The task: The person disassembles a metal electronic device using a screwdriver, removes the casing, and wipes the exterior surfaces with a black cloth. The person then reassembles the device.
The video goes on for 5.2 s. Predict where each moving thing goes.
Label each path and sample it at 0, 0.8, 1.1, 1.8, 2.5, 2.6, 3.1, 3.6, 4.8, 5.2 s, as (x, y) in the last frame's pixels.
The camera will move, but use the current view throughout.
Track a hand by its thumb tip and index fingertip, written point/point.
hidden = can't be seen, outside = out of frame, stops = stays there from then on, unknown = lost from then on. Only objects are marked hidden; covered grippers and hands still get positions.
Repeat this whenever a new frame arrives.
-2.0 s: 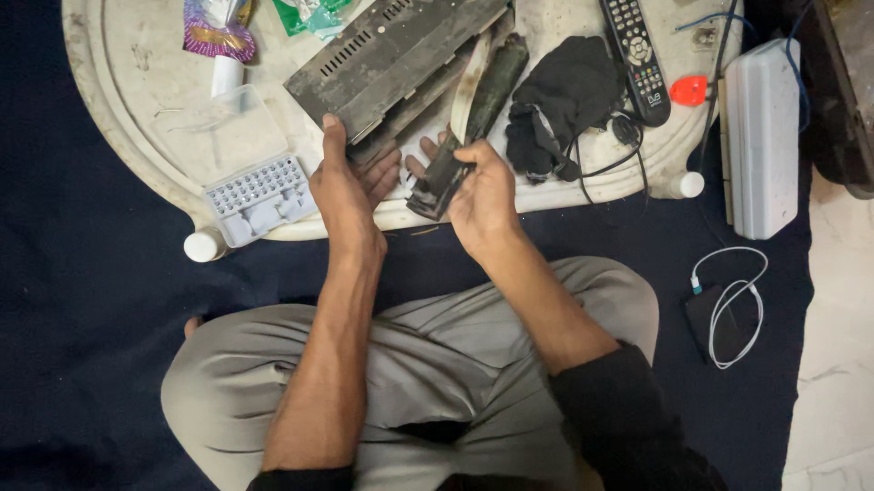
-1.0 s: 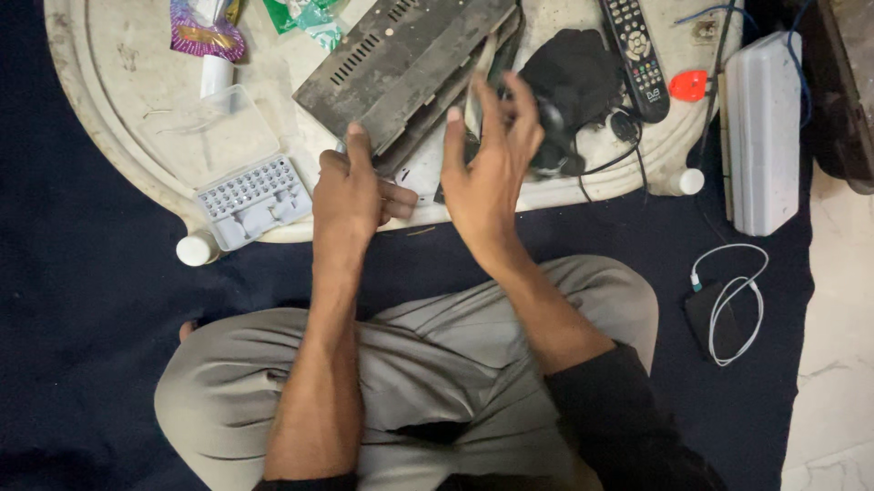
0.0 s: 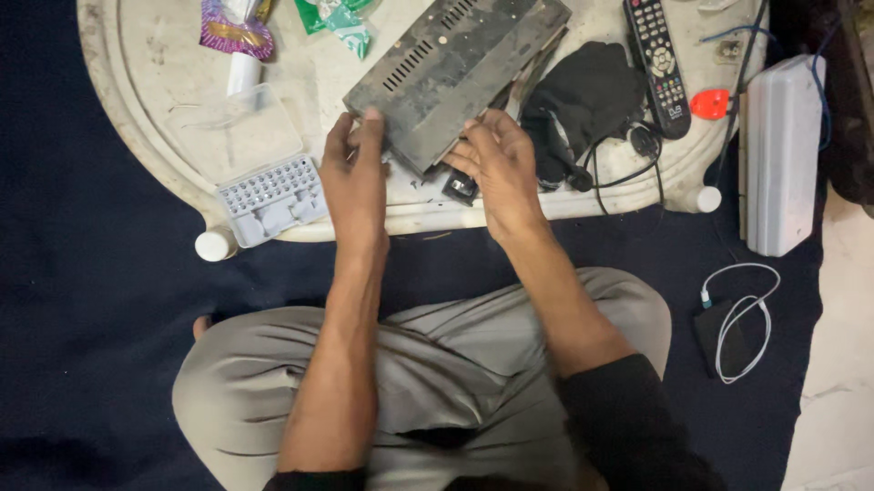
grey metal set-top box: (455, 75) (460, 72) (456, 71) (443, 72) (418, 56) (406, 54) (427, 66) (431, 56) outside outside
black front panel with circuit board: (462, 185) (462, 185) (462, 185) (462, 185) (546, 110) (543, 108) (530, 122) (501, 125) (524, 284) (524, 284)
green-handled screwdriver: hidden hidden hidden hidden hidden hidden hidden hidden (365, 103) (368, 137)
left hand: (372, 113)/(353, 114) (392, 118)/(357, 119) (385, 110)/(357, 119) (381, 109)/(346, 104) (369, 98)/(329, 46) (372, 100)/(325, 52) (376, 107)/(344, 67) (364, 94)/(344, 59) (380, 109)/(347, 91) (413, 144)/(359, 72)
right hand: (470, 121)/(459, 120) (471, 124)/(472, 112) (473, 125)/(472, 112) (463, 124)/(464, 96) (455, 145)/(456, 125) (455, 147)/(458, 128) (454, 143)/(459, 123) (468, 136)/(566, 108) (487, 99)/(595, 43) (480, 115)/(576, 40)

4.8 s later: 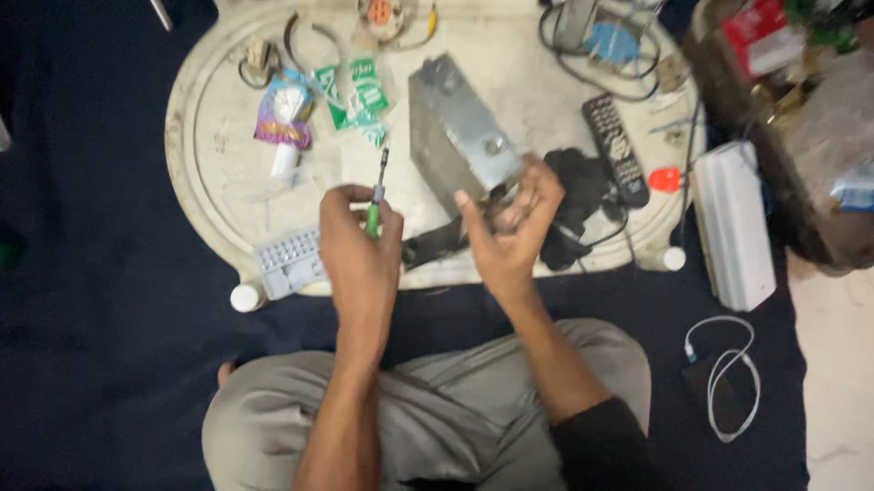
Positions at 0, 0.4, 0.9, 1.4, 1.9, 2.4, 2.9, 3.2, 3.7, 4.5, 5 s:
grey metal set-top box: (462, 136) (457, 140) (452, 172) (457, 195) (459, 198) (436, 176) (415, 158) (410, 159) (438, 157) (403, 146) (395, 148)
green-handled screwdriver: (376, 205) (375, 216) (403, 170) (402, 155) (405, 159) (433, 176) (490, 201) (500, 204) (450, 177) (466, 200) (457, 218)
left hand: (386, 208)/(363, 196) (402, 220)/(371, 181) (443, 189)/(415, 129) (432, 188)/(405, 125) (441, 194)/(413, 145) (462, 202)/(447, 148) (486, 216)/(480, 175) (486, 217)/(488, 177) (467, 204)/(473, 160) (473, 223)/(466, 187) (487, 210)/(466, 178)
right hand: (464, 200)/(529, 162) (457, 210)/(513, 161) (462, 222)/(486, 183) (453, 227)/(475, 180) (452, 227)/(475, 178) (452, 225)/(472, 177) (453, 234)/(479, 182) (454, 235)/(470, 192) (465, 225)/(483, 177) (448, 235)/(473, 184) (445, 239)/(471, 189)

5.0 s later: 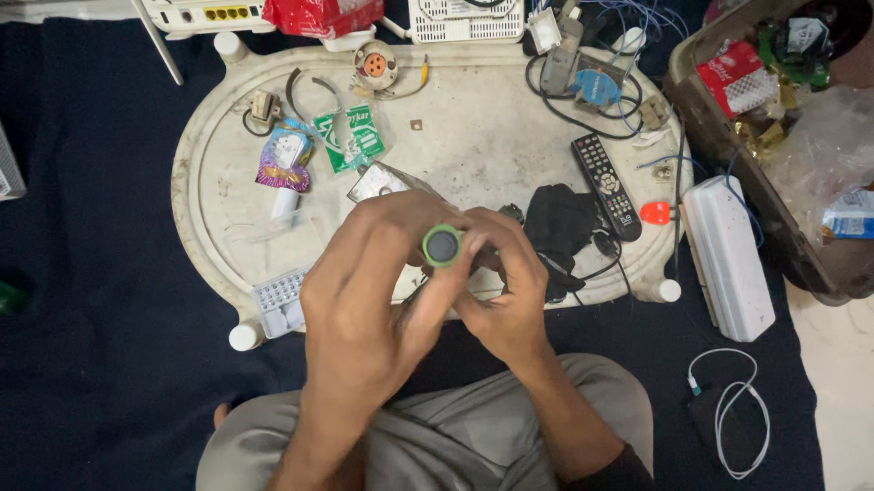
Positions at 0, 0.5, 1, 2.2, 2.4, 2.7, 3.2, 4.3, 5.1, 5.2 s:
grey metal set-top box: (391, 185) (395, 192) (397, 193) (397, 188) (396, 185) (411, 195) (392, 189) (385, 179) (392, 190) (403, 197)
green-handled screwdriver: (442, 245) (439, 242) (426, 246) (440, 238) (425, 231) (407, 221) (427, 227) (452, 240) (449, 229) (442, 244)
left hand: (472, 238)/(448, 207) (457, 245)/(443, 216) (461, 244)/(437, 213) (470, 242)/(444, 184) (453, 242)/(418, 184) (448, 231)/(393, 200) (461, 228)/(415, 190) (471, 239)/(434, 185) (452, 251)/(421, 214) (465, 260)/(421, 225)

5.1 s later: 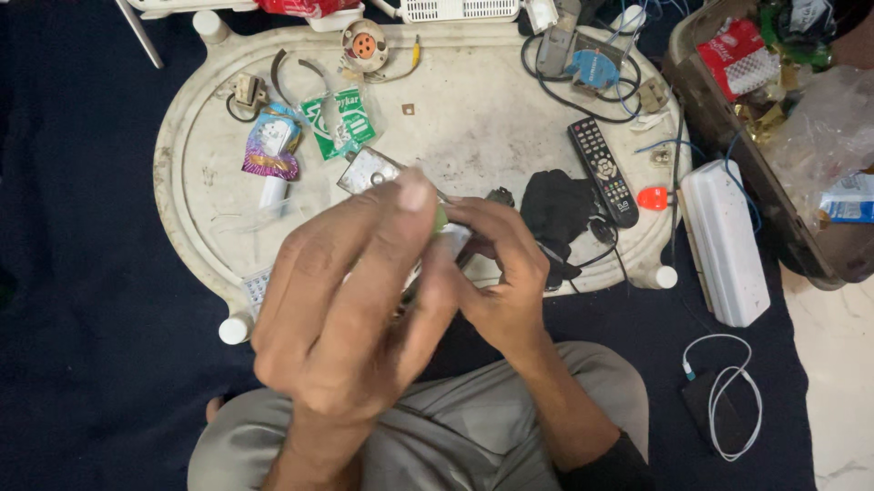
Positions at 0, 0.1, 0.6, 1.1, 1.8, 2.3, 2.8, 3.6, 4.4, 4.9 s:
grey metal set-top box: (380, 177) (391, 184) (399, 194) (390, 189) (397, 194) (385, 190) (387, 187) (386, 183) stops
green-handled screwdriver: (437, 218) (430, 234) (423, 230) (428, 229) (436, 227) (438, 226) (441, 225) (435, 216) (420, 212) (422, 212)
left hand: (441, 241)/(405, 204) (454, 250)/(406, 216) (443, 237)/(387, 201) (470, 257)/(434, 213) (437, 255)/(417, 210) (455, 251)/(420, 209) (435, 236)/(409, 206) (422, 230)/(412, 192) (433, 235)/(425, 200) (436, 234)/(427, 200)
right hand: (435, 252)/(452, 207) (437, 252)/(450, 210) (428, 262)/(466, 199) (424, 269)/(467, 208) (426, 264)/(458, 207) stops

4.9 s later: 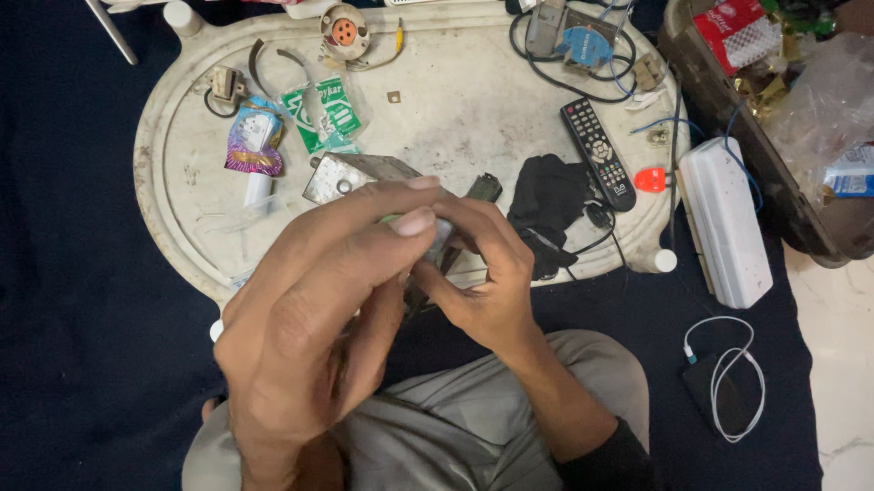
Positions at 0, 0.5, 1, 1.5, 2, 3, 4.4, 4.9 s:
grey metal set-top box: (362, 177) (366, 176) (376, 174) (382, 178) (374, 177) (373, 180) (372, 182) (365, 183)
green-handled screwdriver: (393, 220) (384, 207) (404, 221) (403, 224) (377, 211) (389, 238) (378, 235) (378, 233)
left hand: (413, 239)/(394, 209) (401, 230)/(380, 198) (389, 234)/(369, 192) (383, 239)/(362, 201) (390, 244)/(379, 204) (434, 236)/(364, 227) (415, 237)/(341, 195) (414, 233)/(352, 189)

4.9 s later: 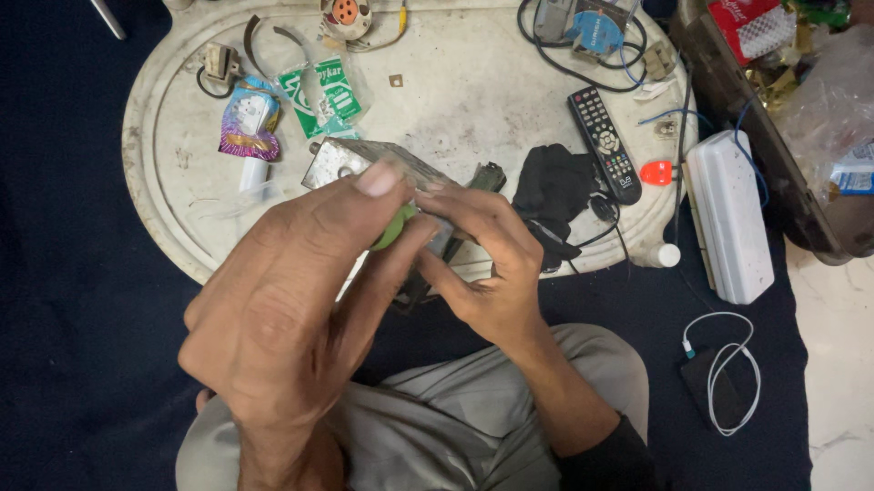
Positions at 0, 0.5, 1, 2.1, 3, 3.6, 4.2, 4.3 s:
grey metal set-top box: (369, 166) (367, 171) (374, 177) (378, 183) (379, 187) stops
green-handled screwdriver: (392, 228) (403, 238) (414, 247) (439, 253) (412, 247) (394, 248) (396, 252) (399, 254)
left hand: (429, 227)/(366, 180) (454, 246)/(424, 188) (460, 238)/(395, 195) (465, 263)/(418, 226) (446, 258)/(395, 217) (429, 255)/(361, 211) (424, 264)/(375, 222) (422, 270)/(373, 244)
right hand: (420, 248)/(431, 197) (428, 257)/(448, 204) (425, 254)/(442, 194) (425, 250)/(443, 201) (420, 258)/(441, 197) (417, 259)/(430, 210) stops

